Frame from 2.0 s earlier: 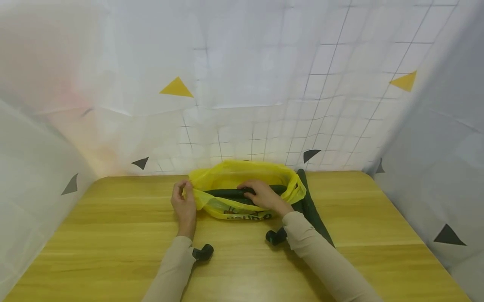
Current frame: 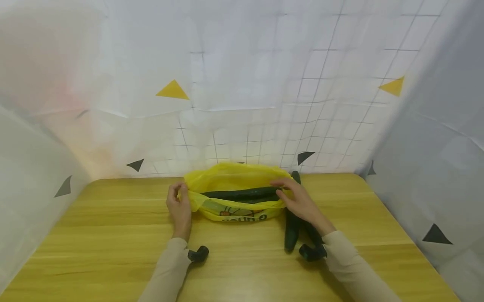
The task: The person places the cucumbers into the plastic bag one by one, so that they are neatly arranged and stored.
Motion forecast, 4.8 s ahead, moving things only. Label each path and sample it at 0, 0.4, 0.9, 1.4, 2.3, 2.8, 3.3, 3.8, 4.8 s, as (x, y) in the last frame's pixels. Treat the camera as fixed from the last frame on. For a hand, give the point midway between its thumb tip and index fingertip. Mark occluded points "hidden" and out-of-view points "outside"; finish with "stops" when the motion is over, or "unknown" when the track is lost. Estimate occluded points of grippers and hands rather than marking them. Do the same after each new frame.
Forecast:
long straight dark green cucumber: (307, 220) (307, 220) (307, 220) (307, 220) (312, 216) (312, 215) (311, 216) (312, 216) (319, 196)
right hand: (279, 189) (294, 187) (306, 190) (310, 195) (308, 200) (310, 200) (310, 200) (311, 199) (322, 184)

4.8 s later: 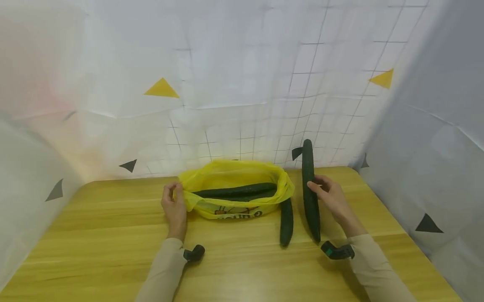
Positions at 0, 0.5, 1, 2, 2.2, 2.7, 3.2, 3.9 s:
long straight dark green cucumber: (309, 190) (308, 177) (311, 167) (314, 146) (316, 143) (306, 139) (283, 147) (262, 166)
right hand: (315, 179) (316, 170) (318, 164) (316, 155) (316, 153) (302, 154) (284, 161) (268, 169)

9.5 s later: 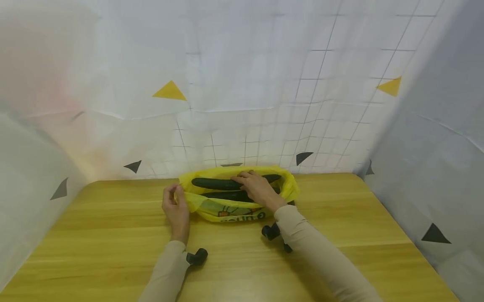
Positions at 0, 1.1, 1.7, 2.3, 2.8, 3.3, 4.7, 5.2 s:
right hand: (242, 183) (241, 185) (241, 185) (243, 185) (246, 184) (253, 180) (284, 176) (299, 178)

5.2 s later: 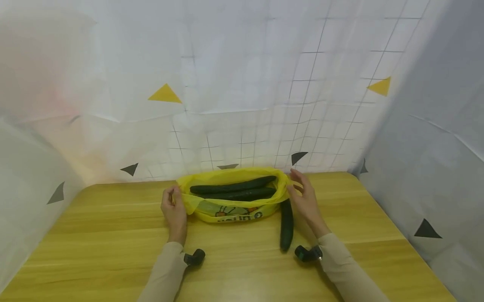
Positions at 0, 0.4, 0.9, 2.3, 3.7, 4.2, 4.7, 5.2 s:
slightly curved dark green cucumber: (287, 213) (287, 213) (287, 213) (289, 211) (296, 205) (298, 201) (307, 191) (315, 180)
right hand: (294, 178) (295, 185) (295, 191) (291, 199) (299, 191) (302, 189) (314, 181) (321, 172)

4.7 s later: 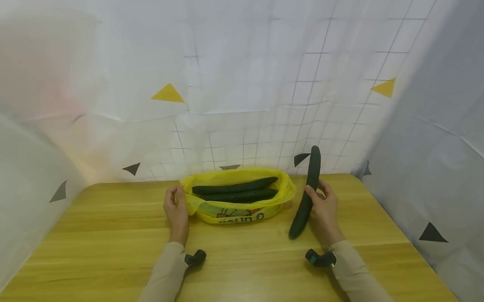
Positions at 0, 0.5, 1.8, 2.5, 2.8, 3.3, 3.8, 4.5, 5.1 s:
slightly curved dark green cucumber: (310, 193) (317, 182) (314, 164) (309, 162) (304, 161) (291, 166) (273, 164) (252, 166) (238, 176)
right hand: (316, 182) (324, 174) (321, 161) (314, 159) (308, 160) (298, 161) (277, 161) (254, 166) (241, 176)

